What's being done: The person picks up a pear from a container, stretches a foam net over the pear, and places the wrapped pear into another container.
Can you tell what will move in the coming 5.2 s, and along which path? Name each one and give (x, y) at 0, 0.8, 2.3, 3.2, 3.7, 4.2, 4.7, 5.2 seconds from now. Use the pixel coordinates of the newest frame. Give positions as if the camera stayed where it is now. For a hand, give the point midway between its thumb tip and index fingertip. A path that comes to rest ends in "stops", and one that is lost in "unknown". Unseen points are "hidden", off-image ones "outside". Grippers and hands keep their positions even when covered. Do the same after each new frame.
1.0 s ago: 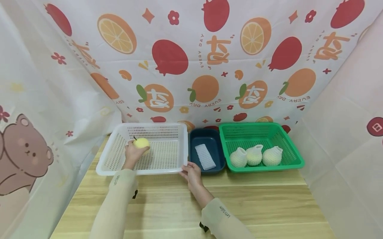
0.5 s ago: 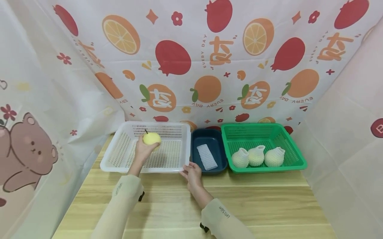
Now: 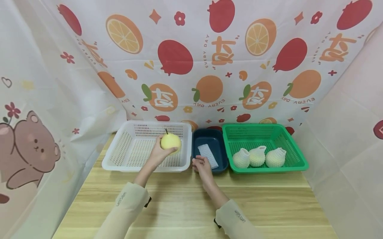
yellow pear: (171, 143) (200, 162) (208, 178) (209, 187) stops
left hand: (161, 142) (188, 158) (197, 176) (198, 188) (198, 186) (185, 168) unknown
right hand: (184, 158) (194, 158) (201, 173) (200, 187) (199, 187) (205, 180) (204, 168) (197, 160)

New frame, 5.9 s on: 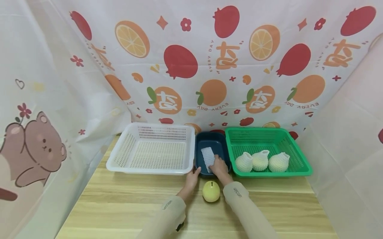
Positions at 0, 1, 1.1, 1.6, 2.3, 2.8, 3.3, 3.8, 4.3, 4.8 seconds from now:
white foam net: (209, 159) (210, 150) (210, 151) (213, 157) (213, 168) (215, 170) (211, 169) (211, 162) (215, 166) (212, 183)
left hand: (187, 165) (186, 165) (186, 166) (189, 175) (199, 175) (201, 176) (201, 171) (198, 163) (196, 164) (196, 175)
right hand: (203, 161) (206, 156) (206, 157) (207, 163) (203, 168) (201, 169) (203, 165) (204, 168) (213, 162) (208, 173)

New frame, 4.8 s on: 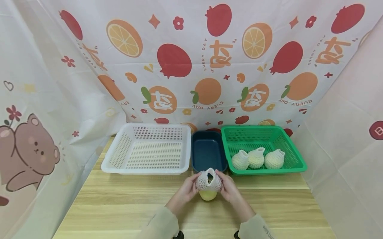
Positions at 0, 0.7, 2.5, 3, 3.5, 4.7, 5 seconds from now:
white foam net: (209, 181) (208, 188) stops
left hand: (192, 174) (190, 182) (192, 180) (189, 181) (194, 180) (188, 180) (188, 180)
right hand: (204, 172) (205, 181) stops

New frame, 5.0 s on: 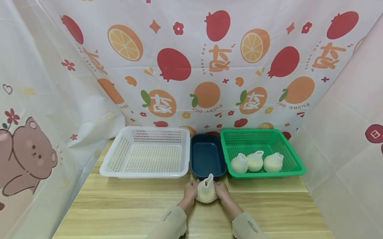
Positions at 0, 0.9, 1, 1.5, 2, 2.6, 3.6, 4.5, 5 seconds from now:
right hand: (204, 184) (207, 186) (206, 186) (203, 184) (204, 181) (196, 180) (197, 186) (196, 183) (202, 175)

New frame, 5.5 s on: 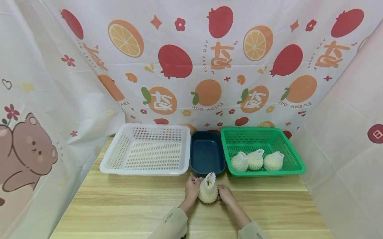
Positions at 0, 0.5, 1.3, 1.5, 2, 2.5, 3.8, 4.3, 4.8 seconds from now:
yellow pear: (208, 192) (208, 192) (208, 192) (208, 192) (209, 192) (207, 188) (203, 165) (203, 170) (204, 169)
white foam net: (208, 189) (208, 189) (208, 190) (208, 190) (209, 190) (206, 185) (202, 163) (203, 166) (204, 167)
left hand: (189, 179) (188, 181) (188, 184) (187, 185) (198, 183) (197, 185) (190, 163) stops
right hand: (206, 188) (207, 188) (210, 188) (210, 188) (209, 189) (206, 186) (196, 169) (200, 172) (202, 175)

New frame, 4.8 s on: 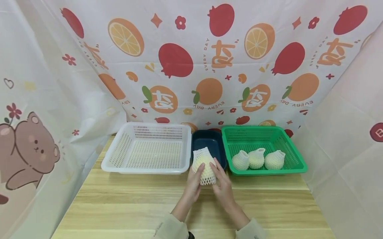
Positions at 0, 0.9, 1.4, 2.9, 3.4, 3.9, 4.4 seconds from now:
yellow pear: (205, 167) (210, 168) (209, 170) (209, 170) (208, 173) stops
white foam net: (205, 166) (209, 167) (209, 169) (209, 169) (208, 171) (210, 172) (211, 173)
left hand: (191, 162) (193, 165) (191, 165) (194, 164) (195, 165) (197, 172) (199, 176)
right hand: (203, 174) (204, 165) (206, 164) (204, 164) (206, 167) (204, 168) (205, 171)

